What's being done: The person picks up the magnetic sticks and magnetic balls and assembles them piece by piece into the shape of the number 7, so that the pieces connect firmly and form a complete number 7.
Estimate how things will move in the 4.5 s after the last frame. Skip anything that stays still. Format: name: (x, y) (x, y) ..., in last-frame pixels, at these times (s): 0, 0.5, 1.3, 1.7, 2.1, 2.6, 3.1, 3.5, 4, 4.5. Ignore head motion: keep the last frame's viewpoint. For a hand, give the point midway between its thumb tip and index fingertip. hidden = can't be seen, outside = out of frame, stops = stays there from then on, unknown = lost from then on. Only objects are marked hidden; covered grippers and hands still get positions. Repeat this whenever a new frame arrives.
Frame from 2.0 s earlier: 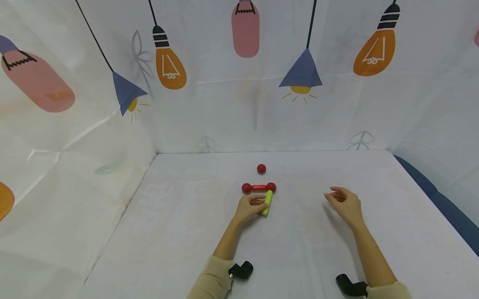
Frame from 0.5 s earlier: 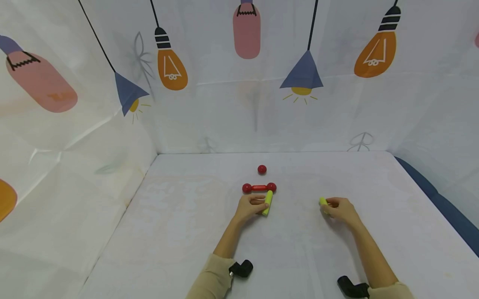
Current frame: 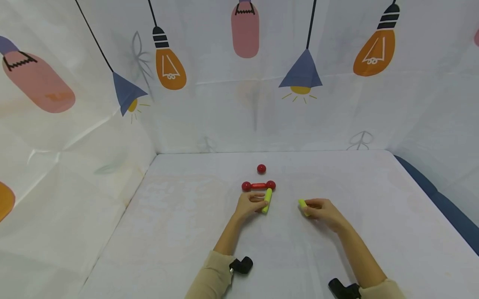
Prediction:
short yellow-green magnetic stick: (304, 207) (290, 214) (269, 220) (264, 219) (262, 219) (261, 219) (262, 219) (262, 219) (262, 219) (274, 217)
right hand: (306, 209) (290, 214) (270, 219) (264, 219) (262, 218) (262, 217) (263, 216) (263, 216) (265, 216) (276, 214)

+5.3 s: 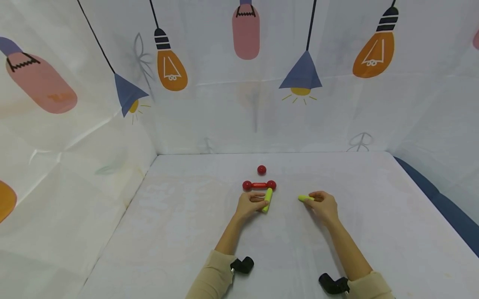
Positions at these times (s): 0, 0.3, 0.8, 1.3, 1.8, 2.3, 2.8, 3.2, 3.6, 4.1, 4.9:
short yellow-green magnetic stick: (306, 199) (304, 200) (301, 201) (295, 207) (276, 217) (265, 221) stops
right hand: (311, 201) (309, 203) (303, 204) (297, 207) (279, 216) (265, 221) stops

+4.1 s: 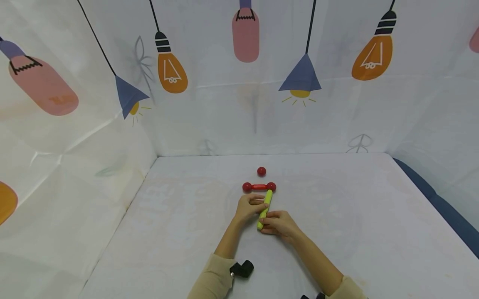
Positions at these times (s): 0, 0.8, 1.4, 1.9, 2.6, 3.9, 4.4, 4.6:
right hand: (263, 221) (263, 221) (266, 220) (275, 214) (284, 186) (267, 170) (262, 172) (262, 172)

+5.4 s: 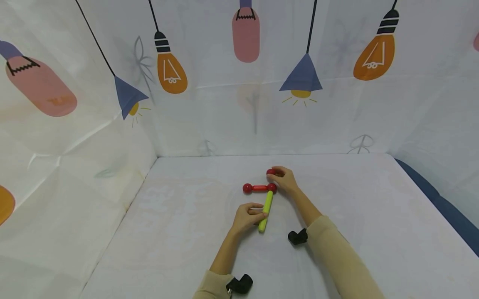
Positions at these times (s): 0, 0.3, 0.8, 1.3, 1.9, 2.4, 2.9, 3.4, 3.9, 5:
short yellow-green magnetic stick: (263, 224) (263, 225) (263, 223) (262, 219) (262, 214) (262, 212) stops
red magnetic ball: (271, 174) (276, 177) (286, 186) (286, 201) (278, 215) (268, 222) (263, 223) stops
red and yellow-green magnetic stick-and-ball assembly: (270, 194) (270, 195) (270, 193) (270, 191) (270, 188) stops
left hand: (266, 214) (266, 213) (267, 212) (266, 208) (266, 204) stops
right hand: (272, 173) (277, 176) (287, 186) (288, 201) (279, 216) (267, 224) (263, 226) (262, 225) (260, 224) (258, 223)

